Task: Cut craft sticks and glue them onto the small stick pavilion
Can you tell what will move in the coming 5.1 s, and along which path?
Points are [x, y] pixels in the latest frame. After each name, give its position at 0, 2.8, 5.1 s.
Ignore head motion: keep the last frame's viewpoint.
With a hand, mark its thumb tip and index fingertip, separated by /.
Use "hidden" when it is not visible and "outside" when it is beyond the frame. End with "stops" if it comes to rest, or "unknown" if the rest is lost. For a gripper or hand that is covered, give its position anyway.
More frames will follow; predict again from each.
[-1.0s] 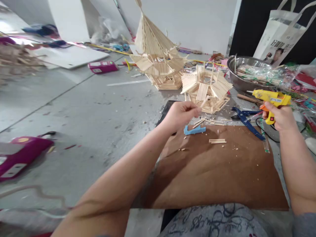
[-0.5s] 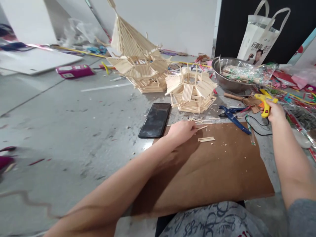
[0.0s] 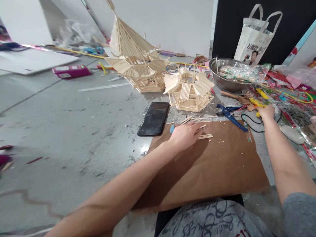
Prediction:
left hand: [200, 131]/[200, 130] [202, 139]/[203, 139] [209, 150]/[210, 136]
right hand: [256, 107]/[264, 103] [209, 101]/[206, 97] [236, 96]/[238, 100]

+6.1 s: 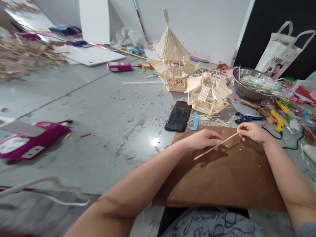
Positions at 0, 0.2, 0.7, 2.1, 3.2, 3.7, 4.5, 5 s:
long wooden craft stick: [216, 146] [217, 147] [225, 148] [224, 165] stops
bunch of short wooden sticks: hidden hidden hidden hidden [190, 98] [198, 108] [210, 122] [213, 120]
left hand: [224, 143]/[225, 143] [222, 148]/[224, 150] [223, 153]/[223, 152] [199, 96]/[195, 101] [195, 102]/[191, 107] [205, 122]/[202, 125] [206, 125]/[207, 126] [210, 125]/[209, 127]
right hand: [236, 132]/[238, 133] [236, 129]/[238, 131] [227, 126]/[225, 127] [206, 128]/[206, 130] [213, 120]/[211, 121] [211, 125]/[213, 125] [216, 126]/[217, 128] [219, 121]/[218, 122]

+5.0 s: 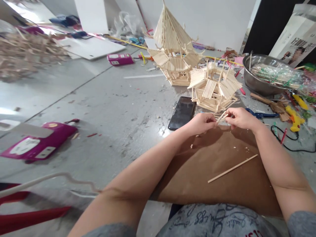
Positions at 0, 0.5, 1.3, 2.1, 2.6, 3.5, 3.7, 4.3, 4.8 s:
bunch of short wooden sticks: [220, 118] [217, 124] [215, 121] [215, 118] [214, 121] [213, 118] [211, 118] [213, 120] [215, 120]
left hand: [217, 124]/[216, 126] [215, 128]/[214, 130] [218, 125]/[215, 129] [219, 115]/[216, 121] [218, 118]/[216, 121] [218, 117]/[217, 120] [217, 117]/[216, 119] [219, 118]/[219, 118] [220, 118]/[220, 120]
right hand: [226, 120]/[225, 121] [220, 122]/[220, 122] [216, 123]/[217, 122] [214, 126]/[216, 127] [212, 136]/[213, 100] [217, 127]/[213, 105] [229, 116]/[228, 116] [224, 120]/[226, 122] [218, 117]/[218, 119]

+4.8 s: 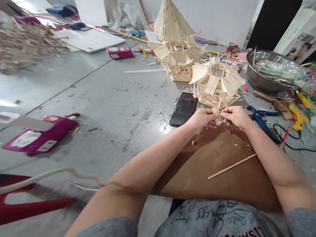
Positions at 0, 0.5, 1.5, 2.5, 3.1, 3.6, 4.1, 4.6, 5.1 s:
bunch of short wooden sticks: [217, 117] [214, 114] [216, 114] [216, 115] [217, 118] [215, 116] [209, 114] [207, 112] [210, 112]
left hand: [223, 115]/[222, 117] [219, 113]/[219, 114] [221, 112]/[219, 114] [221, 113]/[220, 115] [223, 116]/[223, 117] [219, 114]/[222, 113] [214, 112]/[214, 112] [213, 110]/[212, 111] [214, 108]/[214, 110]
right hand: [220, 114]/[220, 116] [225, 116]/[224, 116] [219, 117]/[220, 120] [215, 126]/[213, 105] [215, 128]/[211, 110] [217, 130]/[213, 103] [224, 114]/[223, 114] [223, 116]/[224, 118] [217, 116]/[218, 119]

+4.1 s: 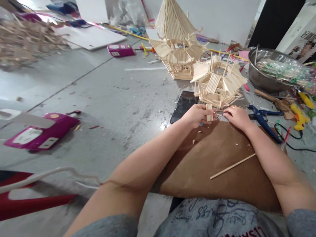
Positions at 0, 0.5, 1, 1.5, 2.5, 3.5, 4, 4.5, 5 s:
bunch of short wooden sticks: [209, 113] [208, 111] [211, 111] [213, 112] [213, 113] [212, 110] [214, 112] [216, 113] [215, 115]
left hand: [215, 111]/[215, 111] [214, 109]/[213, 110] [215, 107]/[215, 109] [218, 108]/[217, 110] [217, 111]/[217, 111] [218, 108]/[218, 108] [220, 110]/[218, 110] [222, 110]/[219, 113] [223, 114]/[218, 118]
right hand: [224, 113]/[223, 113] [224, 115]/[224, 117] [218, 115]/[219, 118] [219, 119]/[221, 118] [229, 109]/[227, 110] [222, 112]/[224, 109] [219, 118]/[220, 114] [220, 114]/[219, 116] [220, 118]/[217, 121]

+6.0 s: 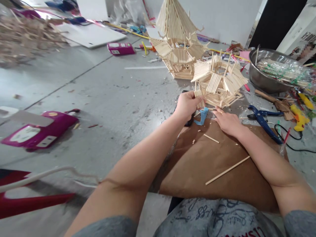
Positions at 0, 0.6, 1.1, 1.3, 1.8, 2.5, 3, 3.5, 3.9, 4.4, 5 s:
bunch of short wooden sticks: [199, 99] [202, 101] [208, 109] [209, 109] [211, 109] [212, 110] [203, 104] [200, 103] [206, 107] [211, 108] [212, 109]
light blue strip of tape: [202, 117] [202, 117] [202, 117] [202, 117] [202, 117] [202, 117] [202, 117] [204, 117] [213, 116] [221, 107] [221, 111]
left hand: [204, 97]/[204, 99] [206, 100]/[206, 102] [214, 107]/[212, 108] [215, 107]/[213, 108] [217, 106]/[214, 107] [218, 108]/[216, 108] [208, 104]/[208, 104] [206, 103]/[206, 103] [211, 106]/[211, 106] [217, 106]/[216, 106] [219, 107]/[216, 107]
right hand: [216, 119]/[213, 112] [220, 113]/[220, 114] [224, 115]/[223, 117] [221, 114]/[220, 115] [218, 116]/[217, 117] [215, 119]/[215, 108] [218, 111]/[216, 109] [217, 113]/[217, 112] [225, 116]/[225, 117] [225, 110]/[225, 110] [218, 118]/[216, 106]

